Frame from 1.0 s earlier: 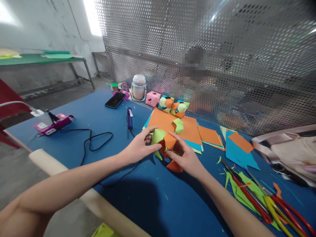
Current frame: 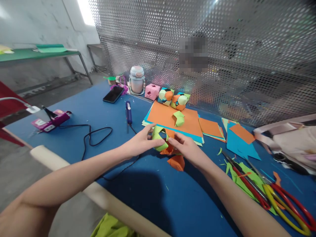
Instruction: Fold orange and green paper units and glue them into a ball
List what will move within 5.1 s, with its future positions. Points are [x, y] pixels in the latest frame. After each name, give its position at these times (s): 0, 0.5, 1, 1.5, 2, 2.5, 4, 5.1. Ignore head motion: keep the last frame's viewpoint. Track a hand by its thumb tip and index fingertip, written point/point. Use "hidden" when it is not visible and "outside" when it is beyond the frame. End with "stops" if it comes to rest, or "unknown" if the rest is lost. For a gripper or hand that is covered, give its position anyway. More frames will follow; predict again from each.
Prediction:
large green folded paper unit: [159, 138] [157, 136] [155, 137] [152, 141] [152, 141] [149, 134] [149, 135] [147, 142]
orange paper unit with green tip: [170, 135] [168, 134] [166, 135] [166, 138] [165, 135] [160, 126] [161, 125] [159, 128]
orange folded paper unit: [167, 151] [167, 151] [167, 151] [167, 151] [167, 151] [166, 145] [161, 142] [161, 142]
left hand: [166, 140]/[161, 124] [163, 137]/[158, 124] [158, 138]/[162, 123] [161, 136]/[164, 128] [162, 134]/[161, 129] [157, 127]/[155, 121] [154, 124]/[152, 123] [155, 125]/[154, 124]
right hand: [166, 138]/[166, 139] [168, 147]/[162, 131] [166, 147]/[164, 131] [168, 147]/[163, 136] [170, 146]/[164, 133] [173, 145]/[173, 145] [168, 144]/[167, 142] [167, 141]/[166, 141]

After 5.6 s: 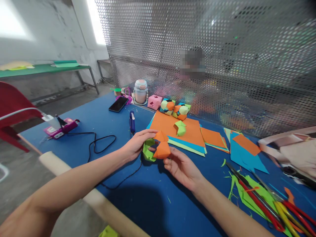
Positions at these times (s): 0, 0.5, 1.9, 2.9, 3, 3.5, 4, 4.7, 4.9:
large green folded paper unit: [149, 150] [150, 152] [154, 161] [160, 161] [159, 160] [150, 142] [153, 143] [151, 140] [153, 139]
green folded paper unit: [180, 128] [180, 128] [180, 128] [180, 128] [180, 128] [180, 128] [180, 127] [182, 127] [179, 136]
orange paper unit with green tip: [161, 137] [162, 138] hidden hidden hidden [162, 156] stops
orange folded paper unit: [162, 151] [163, 151] [166, 174] [166, 170] [166, 170] [171, 168] [168, 174] stops
left hand: [157, 135]/[158, 133] [157, 136]/[159, 134] [137, 172]/[156, 148] [159, 181]/[164, 150] [160, 178]/[164, 150] [154, 149]/[152, 136] [156, 153]/[159, 139] [155, 147]/[156, 132] [155, 150]/[157, 131]
right hand: [168, 151]/[168, 149] [162, 159]/[168, 135] [168, 183]/[168, 157] [168, 176]/[163, 173] [168, 175]/[163, 173] [172, 176]/[167, 171] [180, 135]/[184, 123] [181, 125]/[184, 118] [179, 138]/[182, 127]

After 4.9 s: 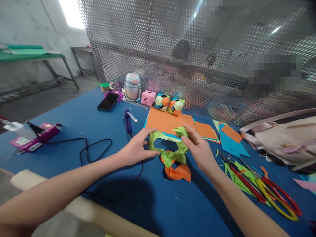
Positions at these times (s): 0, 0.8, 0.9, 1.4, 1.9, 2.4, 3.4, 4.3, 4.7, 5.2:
large green folded paper unit: [156, 141] [165, 160] [165, 160] [164, 161] [165, 163] [165, 163] [166, 163] [167, 162] stops
green folded paper unit: [181, 134] [179, 163] [180, 164] [180, 166] [180, 166] [180, 166] [179, 166] [183, 165] [184, 165] [180, 166]
left hand: [160, 153]/[159, 132] [170, 177]/[170, 147] [170, 177]/[170, 147] [169, 175]/[169, 147] [164, 176]/[168, 147] [169, 174]/[169, 150] [167, 178]/[172, 154] [166, 177]/[171, 151] [166, 170]/[168, 147] [166, 168]/[167, 147]
right hand: [182, 137]/[182, 125] [182, 169]/[181, 148] [185, 169]/[181, 148] [177, 179]/[180, 148] [176, 174]/[179, 148] [179, 171]/[177, 149] [178, 168]/[177, 150] [179, 169]/[179, 150] [181, 167]/[179, 151] [180, 171]/[179, 150]

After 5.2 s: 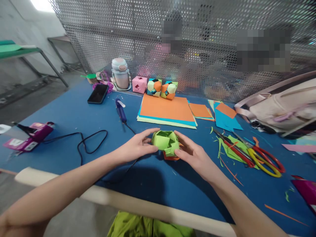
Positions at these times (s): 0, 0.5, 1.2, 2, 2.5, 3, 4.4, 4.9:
large green folded paper unit: [160, 141] [160, 141] [161, 144] [162, 147] [158, 140] [164, 142] [153, 140] [153, 137]
green folded paper unit: [173, 145] [173, 143] [171, 148] [174, 149] [178, 146] [182, 144] [181, 162] [185, 162]
left hand: [160, 148]/[161, 130] [160, 151]/[161, 130] [162, 144]/[162, 137] [160, 156]/[166, 135] [150, 155]/[160, 126] [149, 150]/[162, 127] [152, 141]/[152, 127] [152, 137]/[150, 124]
right hand: [174, 149]/[173, 132] [172, 153]/[173, 132] [169, 160]/[173, 133] [173, 164]/[173, 132] [178, 160]/[179, 131] [183, 155]/[179, 130] [180, 145]/[171, 148] [186, 143]/[178, 148]

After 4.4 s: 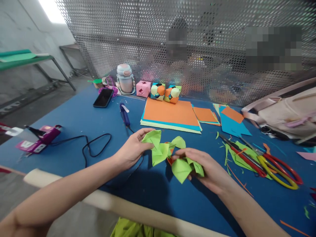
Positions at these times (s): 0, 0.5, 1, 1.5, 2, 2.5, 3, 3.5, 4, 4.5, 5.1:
large green folded paper unit: [157, 145] [156, 142] [150, 135] [151, 141] [159, 146] [162, 149] [166, 153] [165, 167] stops
green folded paper unit: [185, 169] [190, 169] [192, 134] [187, 130] stops
small green folded paper unit: [197, 168] [202, 169] [195, 147] hidden hidden hidden hidden hidden hidden hidden [201, 152]
orange paper unit with green tip: hidden hidden [167, 149] [167, 149] [175, 156] [187, 151] [191, 146] [200, 160] [211, 164] [196, 183] [214, 187]
orange folded paper unit: [170, 159] [170, 159] [170, 159] [170, 159] [170, 159] [170, 159] [170, 159] [194, 185] [203, 193] [182, 179] [193, 195]
left hand: [155, 146]/[155, 132] [155, 142]/[153, 128] [147, 135]/[148, 123] [156, 145]/[159, 129] [159, 145]/[163, 136] [164, 155]/[168, 143] [162, 160]/[171, 153] [171, 180]/[180, 172] [182, 164]/[181, 164] [176, 158]/[172, 152] [187, 175]/[185, 152]
right hand: [184, 151]/[175, 154] [190, 149]/[182, 154] [195, 140]/[192, 133] [180, 149]/[176, 138] [180, 149]/[178, 152] [188, 147]/[190, 146] [192, 145]/[190, 138] [203, 152]/[203, 146] [221, 162]/[220, 151] [207, 173]/[201, 160] [224, 180]/[214, 172]

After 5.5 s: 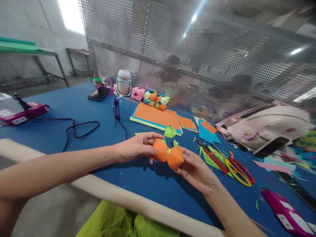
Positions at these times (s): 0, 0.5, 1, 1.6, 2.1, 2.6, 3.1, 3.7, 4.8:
large green folded paper unit: [140, 134] [140, 134] [140, 134] [140, 134] [148, 146] [152, 143] [157, 144] [159, 147] [162, 149]
orange paper unit with green tip: [175, 157] [173, 154] [168, 155] [166, 152] [166, 152] [169, 151] [174, 151] [172, 153] [172, 153]
orange folded paper unit: [160, 150] [162, 153] [160, 158] [165, 163] [167, 163] [174, 161] [183, 162] [179, 164] [176, 161]
left hand: [160, 153]/[165, 140] [165, 157]/[165, 143] [164, 171]/[164, 158] [155, 156]/[157, 135] [148, 155]/[156, 138] [151, 155]/[160, 133] [151, 162]/[163, 132] [151, 166]/[165, 133] [157, 165]/[169, 139]
right hand: [182, 154]/[177, 152] [180, 150]/[179, 152] [165, 174]/[168, 151] [164, 174]/[167, 148] [164, 172]/[167, 148] [166, 171]/[171, 146] [169, 172]/[179, 145] [166, 173]/[173, 145] [164, 171]/[168, 142]

